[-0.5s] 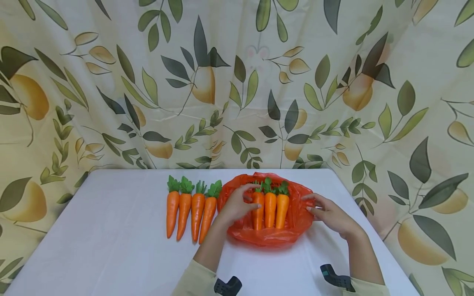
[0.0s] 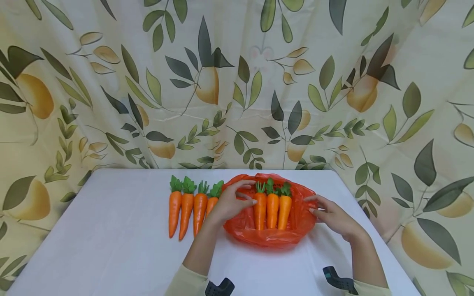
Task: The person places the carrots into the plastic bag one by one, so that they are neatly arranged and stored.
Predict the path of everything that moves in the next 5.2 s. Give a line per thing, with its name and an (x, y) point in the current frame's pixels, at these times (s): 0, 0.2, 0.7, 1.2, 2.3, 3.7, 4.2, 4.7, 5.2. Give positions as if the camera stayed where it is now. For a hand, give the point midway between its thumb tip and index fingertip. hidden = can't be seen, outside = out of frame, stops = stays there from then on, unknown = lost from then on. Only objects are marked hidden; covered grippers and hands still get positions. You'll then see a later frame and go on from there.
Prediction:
left hand: (265, 191) (259, 191) (237, 191) (214, 192) (176, 198) (189, 202) (188, 204) (186, 199) (187, 195)

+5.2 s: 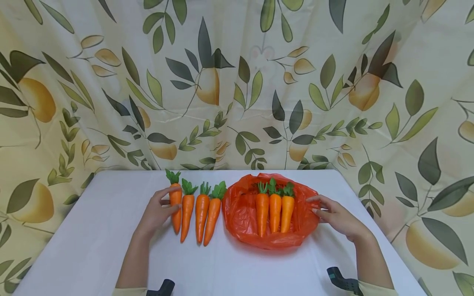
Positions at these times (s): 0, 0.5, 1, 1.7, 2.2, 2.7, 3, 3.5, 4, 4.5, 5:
orange carrot with broad green leaves: (176, 204) (181, 202) (193, 197) (211, 190) (226, 187) (240, 188) (251, 189) (264, 197) (263, 205) (254, 208) (251, 209)
left hand: (189, 196) (195, 194) (206, 191) (224, 183) (239, 181) (254, 182) (265, 184) (279, 191) (277, 198) (268, 200) (264, 199)

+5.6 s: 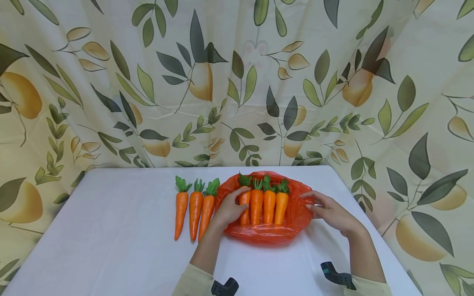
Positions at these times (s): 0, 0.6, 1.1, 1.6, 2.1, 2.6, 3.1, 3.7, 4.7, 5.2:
left hand: (257, 196) (257, 199) (255, 195) (256, 194) (256, 195) (255, 198) (242, 197) (225, 197) (187, 197) (188, 201)

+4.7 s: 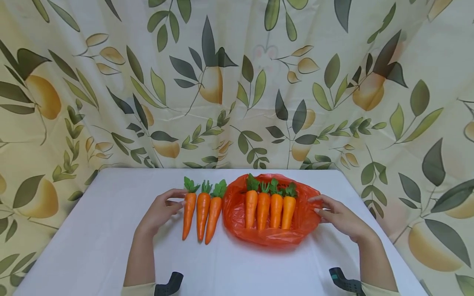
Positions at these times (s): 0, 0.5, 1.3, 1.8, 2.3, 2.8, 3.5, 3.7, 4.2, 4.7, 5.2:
orange carrot with broad green leaves: (189, 211) (189, 211) (189, 212) (187, 210) (188, 206) (195, 199) (216, 189) (223, 189) (242, 190) (258, 193) (274, 200)
left hand: (195, 198) (196, 201) (204, 205) (201, 205) (200, 200) (207, 193) (228, 183) (236, 183) (254, 184) (272, 188) (288, 195)

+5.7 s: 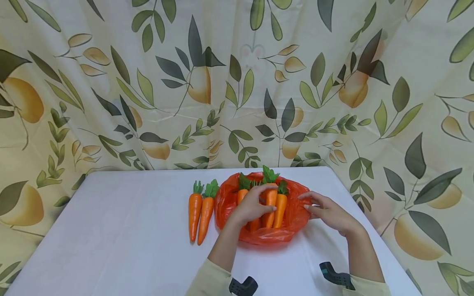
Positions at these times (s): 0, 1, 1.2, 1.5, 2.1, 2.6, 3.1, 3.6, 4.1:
left hand: (285, 197) (288, 204) (288, 204) (288, 204) (288, 203) (283, 199) (273, 196) (260, 194) (244, 192)

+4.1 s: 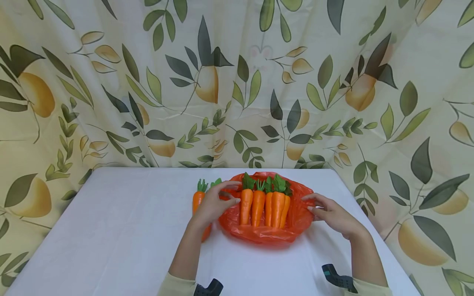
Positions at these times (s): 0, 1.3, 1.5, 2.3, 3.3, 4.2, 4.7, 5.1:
orange carrot with thin green stalks: (197, 206) (197, 206) (197, 206) (198, 211) (192, 209) (196, 200) (205, 192) (215, 186)
left hand: (248, 192) (203, 200) (205, 202) (212, 207) (206, 206) (210, 195) (219, 187) (230, 181)

